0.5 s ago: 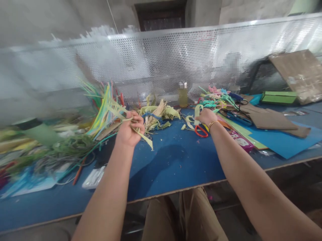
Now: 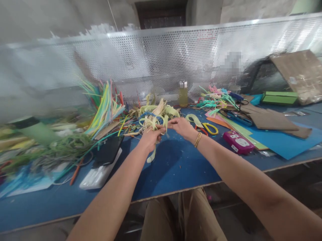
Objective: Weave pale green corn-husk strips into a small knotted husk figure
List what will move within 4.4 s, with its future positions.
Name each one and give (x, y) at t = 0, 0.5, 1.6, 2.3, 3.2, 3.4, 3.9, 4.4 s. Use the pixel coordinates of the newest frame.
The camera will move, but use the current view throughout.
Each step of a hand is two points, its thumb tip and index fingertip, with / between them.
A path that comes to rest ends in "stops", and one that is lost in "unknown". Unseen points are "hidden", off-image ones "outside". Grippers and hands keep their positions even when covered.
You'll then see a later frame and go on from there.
pale green corn-husk strips: (156, 129) (158, 131) (163, 131) (166, 129) (167, 133) (164, 128) (165, 128) (163, 124)
left hand: (168, 129)/(162, 129) (170, 132)/(166, 131) (165, 128)/(163, 129) (172, 135)/(169, 133) (155, 126)/(152, 127) (160, 126)/(159, 127) (168, 128)/(165, 128) (167, 128)/(165, 128)
right hand: (164, 126)/(165, 128) (165, 126)/(168, 126) (170, 118)/(173, 120) (174, 114)/(178, 115) (166, 121)/(170, 121) (168, 124)/(168, 120) (164, 125)/(166, 123) (169, 122)/(167, 120)

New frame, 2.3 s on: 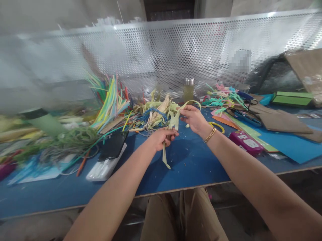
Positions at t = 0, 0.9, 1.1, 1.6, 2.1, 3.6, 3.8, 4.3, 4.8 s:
pale green corn-husk strips: (171, 126) (172, 130) (169, 124) (170, 125) (168, 121) (170, 119) (171, 121) (167, 131) (166, 124)
left hand: (177, 132)/(174, 130) (160, 122)/(158, 123) (165, 122)/(164, 123) (173, 125)/(170, 125) (173, 125)/(171, 125) (170, 125)/(169, 121) (167, 123)/(168, 120) (164, 129)/(169, 116) (166, 122)/(165, 121)
right hand: (180, 111)/(184, 112) (172, 118)/(176, 118) (174, 121)/(174, 116) (170, 122)/(172, 119) (174, 119)/(173, 117) (176, 115)/(179, 115) (190, 106)/(192, 108) (171, 123)/(170, 121) (180, 117)/(178, 118)

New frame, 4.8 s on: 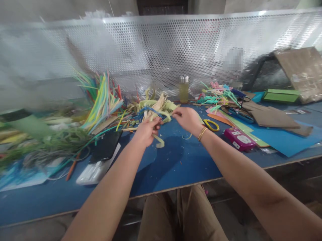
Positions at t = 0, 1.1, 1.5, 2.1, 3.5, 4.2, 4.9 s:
pale green corn-husk strips: (161, 123) (171, 127) (172, 126) (170, 124) (156, 128) (174, 141) (172, 135)
left hand: (161, 121)/(160, 120) (165, 121)/(168, 122) (145, 116)/(148, 114) (145, 114)/(145, 116) (148, 119)/(151, 116) (155, 125)/(155, 124) (159, 123)/(160, 123)
right hand: (175, 115)/(173, 116) (169, 119)/(170, 120) (168, 113)/(170, 115) (169, 116)/(170, 117) (161, 135)/(158, 137) (159, 137)/(157, 136) (161, 128)/(162, 128)

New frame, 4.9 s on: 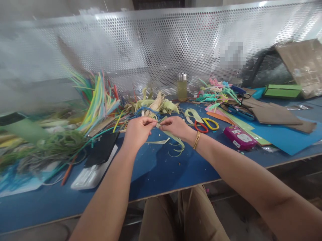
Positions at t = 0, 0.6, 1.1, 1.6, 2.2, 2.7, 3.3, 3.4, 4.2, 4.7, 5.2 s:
pale green corn-husk strips: (170, 136) (171, 136) (167, 136) (166, 136) (167, 136) (166, 138) (165, 139) (165, 139) (166, 127) (183, 114) (171, 117)
left hand: (156, 124)/(157, 123) (160, 124)/(159, 124) (159, 121)/(158, 121) (160, 121)/(158, 120) (135, 102)/(155, 112) (139, 107)/(164, 116) (135, 109)/(160, 112) (136, 109)/(161, 113) (150, 108)/(163, 116) (157, 119)/(153, 121) (123, 105)/(122, 105)
right hand: (159, 128)/(159, 128) (159, 127)/(160, 128) (158, 128)/(161, 129) (158, 128)/(164, 128) (158, 122)/(159, 125) (157, 122)/(158, 124) (154, 128)/(155, 130) (155, 125)/(156, 127) (163, 113)/(166, 115) (187, 96)/(188, 99) (174, 108)/(177, 111)

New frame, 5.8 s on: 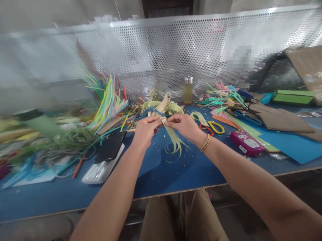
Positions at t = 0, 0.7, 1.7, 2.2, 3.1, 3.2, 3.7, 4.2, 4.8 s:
pale green corn-husk strips: (172, 136) (174, 136) (173, 136) (167, 138) (167, 140) (169, 140) (152, 120) (150, 124) (162, 130)
left hand: (166, 119)/(164, 119) (164, 121)/(166, 120) (164, 119)/(163, 120) (166, 121)/(164, 122) (168, 124)/(167, 124) (168, 123)/(167, 123) (143, 107)/(138, 107) (140, 108)/(135, 107) (160, 117)/(156, 116)
right hand: (162, 124)/(166, 126) (165, 122)/(169, 122) (165, 125)/(166, 127) (168, 120)/(168, 120) (170, 123)/(169, 125) (170, 121)/(170, 123) (201, 97)/(199, 100) (223, 93)/(225, 97) (165, 125)/(164, 131)

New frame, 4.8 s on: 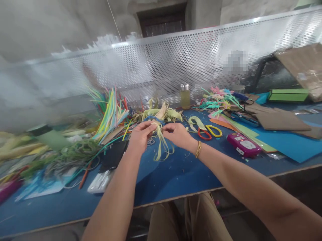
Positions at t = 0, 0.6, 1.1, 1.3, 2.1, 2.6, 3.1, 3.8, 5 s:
pale green corn-husk strips: (160, 137) (147, 130) (156, 135) (166, 143) (156, 132) (139, 142) (154, 150) (168, 141) (168, 149)
left hand: (158, 125)/(154, 124) (137, 118)/(132, 120) (150, 123)/(148, 122) (161, 128)/(159, 127) (153, 120)/(157, 126) (126, 114)/(127, 120) (163, 128)/(163, 135) (170, 137)/(174, 139) (170, 133)/(177, 133)
right hand: (163, 132)/(162, 137) (166, 137)/(165, 136) (169, 125)/(170, 130) (154, 129)/(156, 138) (155, 134)/(160, 143) (154, 153)/(160, 159) (159, 130)/(159, 129) (171, 121)/(171, 123) (170, 124)/(170, 125)

